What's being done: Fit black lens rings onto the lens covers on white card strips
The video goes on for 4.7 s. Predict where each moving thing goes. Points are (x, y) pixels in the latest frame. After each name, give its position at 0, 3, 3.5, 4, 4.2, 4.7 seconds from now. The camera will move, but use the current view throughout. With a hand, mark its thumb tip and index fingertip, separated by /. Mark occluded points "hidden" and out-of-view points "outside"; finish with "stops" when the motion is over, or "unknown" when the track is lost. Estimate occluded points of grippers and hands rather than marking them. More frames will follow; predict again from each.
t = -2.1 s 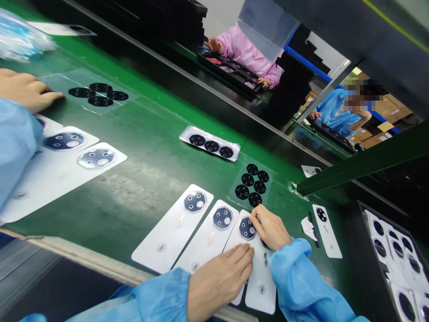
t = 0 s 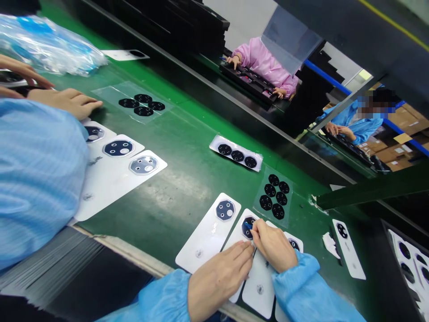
white phone back cover: (288, 268) (288, 268) (308, 299) (276, 302) (259, 291) (253, 278)
left hand: (249, 268)/(255, 257) (289, 268)/(300, 235) (307, 290)/(329, 269) (279, 306)/(279, 237) (266, 293)/(260, 232) (263, 271)/(256, 225)

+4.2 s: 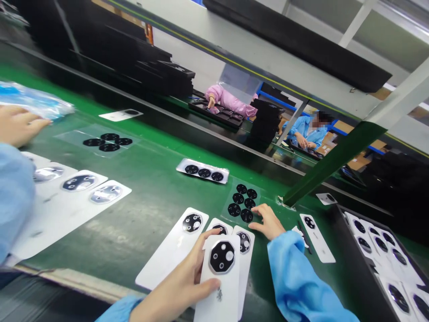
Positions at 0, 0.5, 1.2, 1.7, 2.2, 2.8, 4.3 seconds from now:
white phone back cover: (219, 288) (215, 278) (215, 274) (215, 274) (215, 274) (214, 252) (213, 259)
left hand: (220, 281)/(219, 232) (219, 265)/(218, 228) (218, 258)/(219, 225) (220, 257)/(220, 225) (220, 255)/(219, 225) (210, 234)/(198, 220) (213, 238)/(205, 215)

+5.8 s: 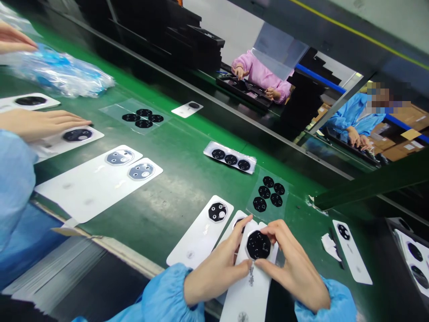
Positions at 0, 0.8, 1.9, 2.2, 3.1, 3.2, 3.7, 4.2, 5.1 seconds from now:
white phone back cover: (249, 282) (249, 282) (241, 284) (241, 280) (241, 279) (241, 279) (241, 277) (244, 281) (247, 291)
left hand: (252, 264)/(252, 218) (253, 262)/(252, 218) (247, 236)/(250, 219) (248, 238)/(248, 214) (246, 236)/(246, 212) (246, 236)/(246, 212) (244, 234)/(244, 210) (248, 234)/(249, 211) (272, 266)/(260, 221)
right hand: (261, 255)/(260, 238) (259, 254)/(259, 240) (255, 262)/(259, 246) (256, 256)/(258, 234) (268, 264)/(269, 235) (267, 264)/(267, 236) (270, 262)/(271, 234) (271, 245)/(263, 248) (275, 253)/(271, 261)

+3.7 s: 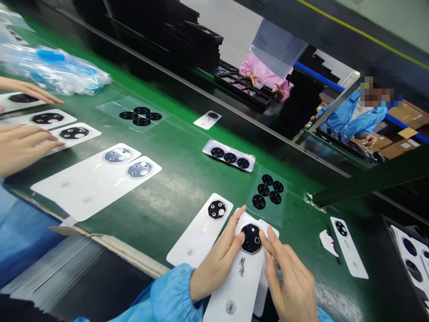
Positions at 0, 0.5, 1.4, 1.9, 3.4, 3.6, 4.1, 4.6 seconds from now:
white phone back cover: (240, 273) (260, 283) (292, 319) outside outside hidden hidden hidden
black lens ring: (251, 238) (274, 246) (311, 277) (324, 290) (330, 309) hidden hidden hidden
left hand: (243, 231)/(243, 208) (247, 231)/(248, 208) (271, 261)/(259, 218) (274, 264)/(262, 227) (278, 252)/(265, 230) (277, 260)/(265, 229) (276, 255)/(271, 238) (276, 247)/(277, 248)
right hand: (269, 258)/(269, 230) (270, 241)/(262, 244) (274, 249)/(269, 257) (276, 245)/(277, 261) (277, 239)/(278, 236) (280, 244)/(281, 233) (274, 254)/(269, 257) (285, 243)/(276, 246)

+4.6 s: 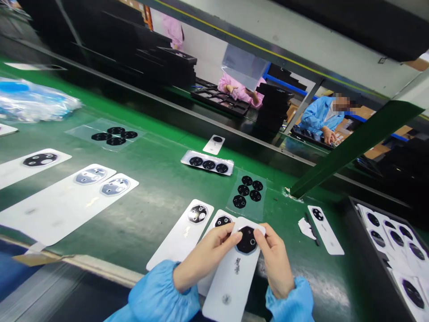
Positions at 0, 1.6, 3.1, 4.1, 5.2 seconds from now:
white phone back cover: hidden (276, 168) (258, 169) stops
white phone back cover: (214, 228) (208, 249) (205, 258) (203, 259) (205, 263)
black lens ring: (247, 239) (275, 161) (282, 171) stops
black lens ring: (239, 201) (239, 201) (238, 202) (240, 201) (219, 229)
left hand: (246, 233)/(250, 236) (215, 239)/(233, 201) (220, 244)/(218, 207) (219, 241)/(219, 208) (219, 236)/(224, 209)
right hand: (256, 230)/(251, 236) (280, 171)/(281, 169) (239, 210)/(239, 198) (240, 208)/(241, 197) (231, 240)/(228, 221)

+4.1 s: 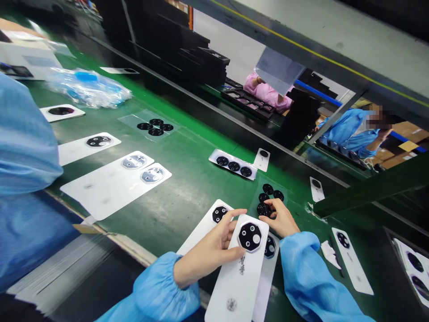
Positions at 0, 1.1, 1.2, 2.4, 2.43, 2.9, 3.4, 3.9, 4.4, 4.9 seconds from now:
black lens ring: (265, 209) (253, 240) (254, 240) (255, 241) (255, 241) (257, 240) (256, 240) (253, 237) stops
left hand: (250, 252)/(247, 214) (251, 247)/(254, 217) (252, 248)/(253, 216) (246, 235)/(252, 216) (246, 234)/(252, 216) (251, 232)/(255, 217) (249, 233)/(253, 217) (248, 228)/(251, 214) (246, 226)/(248, 212) (245, 226)/(249, 211)
right hand: (262, 216)/(264, 205) (259, 252)/(258, 231) (258, 252)/(257, 231) (258, 252)/(258, 232) (258, 251)/(258, 233) (257, 253)/(260, 235) (255, 253)/(259, 234) (257, 249)/(264, 235) (266, 255)/(265, 238) (273, 260)/(267, 241)

